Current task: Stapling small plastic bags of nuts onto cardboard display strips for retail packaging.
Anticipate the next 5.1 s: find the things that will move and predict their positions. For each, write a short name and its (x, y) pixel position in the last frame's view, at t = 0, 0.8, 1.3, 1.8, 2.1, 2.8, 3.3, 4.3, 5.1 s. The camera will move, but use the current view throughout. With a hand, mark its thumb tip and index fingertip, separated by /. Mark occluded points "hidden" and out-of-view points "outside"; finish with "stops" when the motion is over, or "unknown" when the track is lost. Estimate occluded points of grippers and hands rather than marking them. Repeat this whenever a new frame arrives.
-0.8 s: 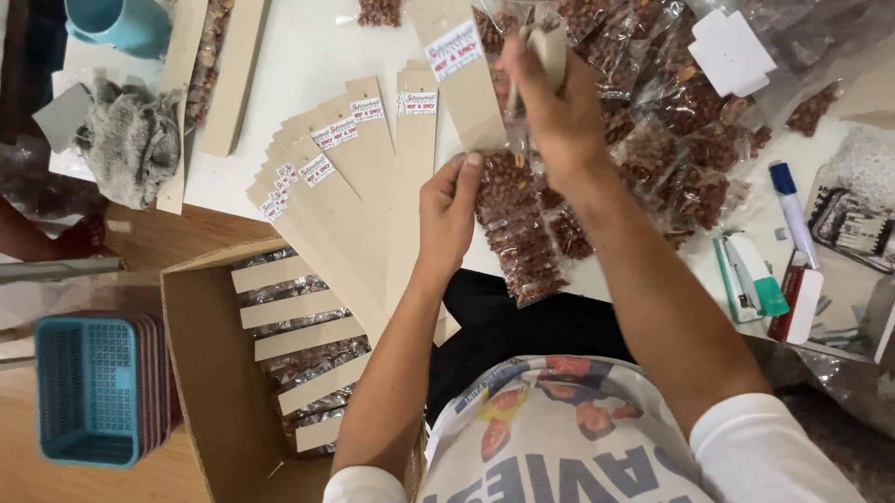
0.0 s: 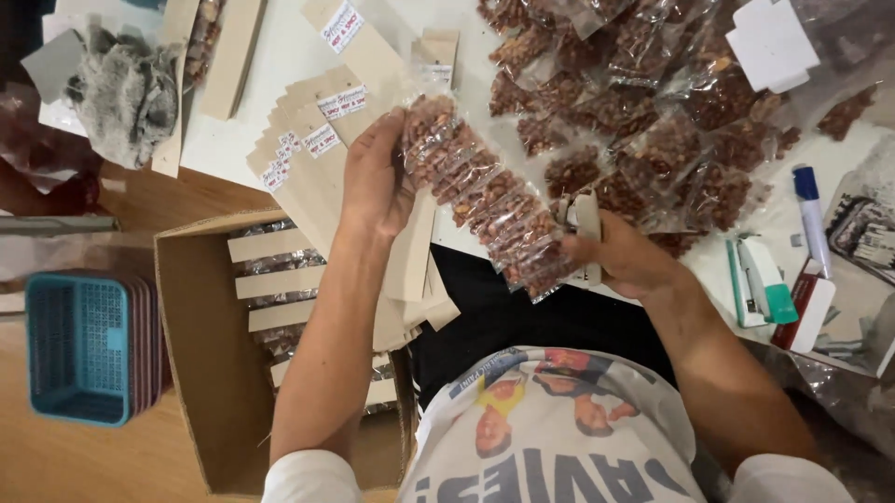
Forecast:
beige stapler: (583, 231) (540, 166) (578, 27) (529, 43) (531, 42) outside (523, 35) (580, 103) outside
cardboard strip filled with nut bags: (447, 161) (450, 147) (459, 147) (497, 132) (508, 134) (486, 146) (501, 148) (99, 403) (318, 346)
left hand: (401, 114)/(414, 125) (415, 122)/(428, 134) (434, 127)/(445, 122) (476, 101)/(485, 135) (480, 103)/(494, 148) (454, 104)/(448, 91) (472, 97)/(491, 114) (53, 432)/(78, 435) (386, 351)/(395, 342)
right hand: (562, 233)/(568, 244) (505, 194)/(527, 194) (571, 21)/outside (494, 77)/(517, 31) outside/(512, 20) (590, 2)/outside (492, 54)/(512, 22) (545, 105)/(573, 84) outside

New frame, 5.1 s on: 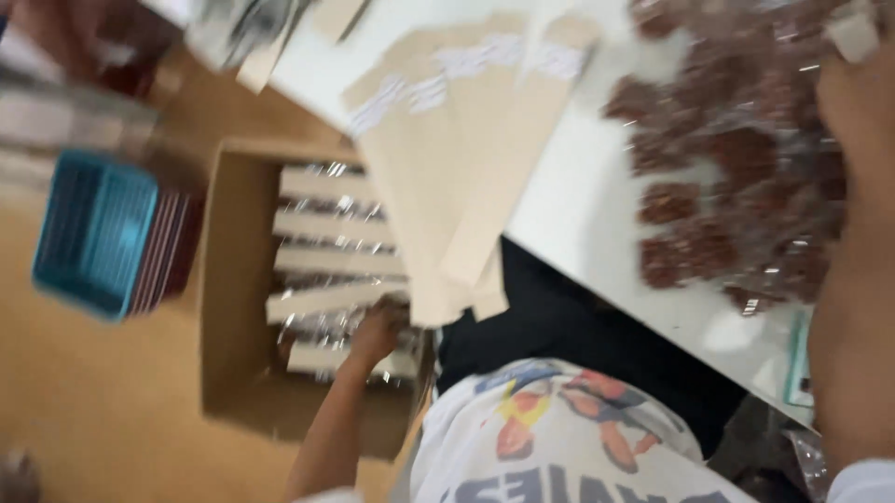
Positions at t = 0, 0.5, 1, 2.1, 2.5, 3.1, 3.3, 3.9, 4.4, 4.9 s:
beige stapler: (853, 35) (744, 55) (619, 137) (631, 208) (689, 180) (688, 95) (662, 123) (568, 234) (654, 124) (683, 149)
long labeled cardboard strip: (515, 161) (515, 161) (515, 161) (542, 36) (582, 44) (587, 23) (613, 34) (542, 22) (607, 13) (493, 24)
small clear bag of nuts: (632, 101) (632, 101) (632, 101) (563, 241) (593, 226) (605, 190) (578, 188) (566, 171) (596, 182) (550, 192)
left hand: (401, 325)/(411, 319) (467, 250)/(440, 218) (482, 261)/(449, 234) (539, 196)/(552, 194) (586, 185)/(598, 175) (589, 162)/(565, 181) (592, 188)/(574, 153) (530, 120)/(568, 164) (588, 160)/(586, 193) (524, 161)/(518, 153)
right hand: (831, 46)/(842, 17) (713, 70)/(746, 17) (645, 130)/(646, 114) (599, 210)/(613, 192) (639, 182)/(636, 172) (742, 43)/(666, 76) (725, 38)/(643, 100) (566, 192)/(573, 197) (732, 19)/(653, 17) (674, 157)/(695, 133)

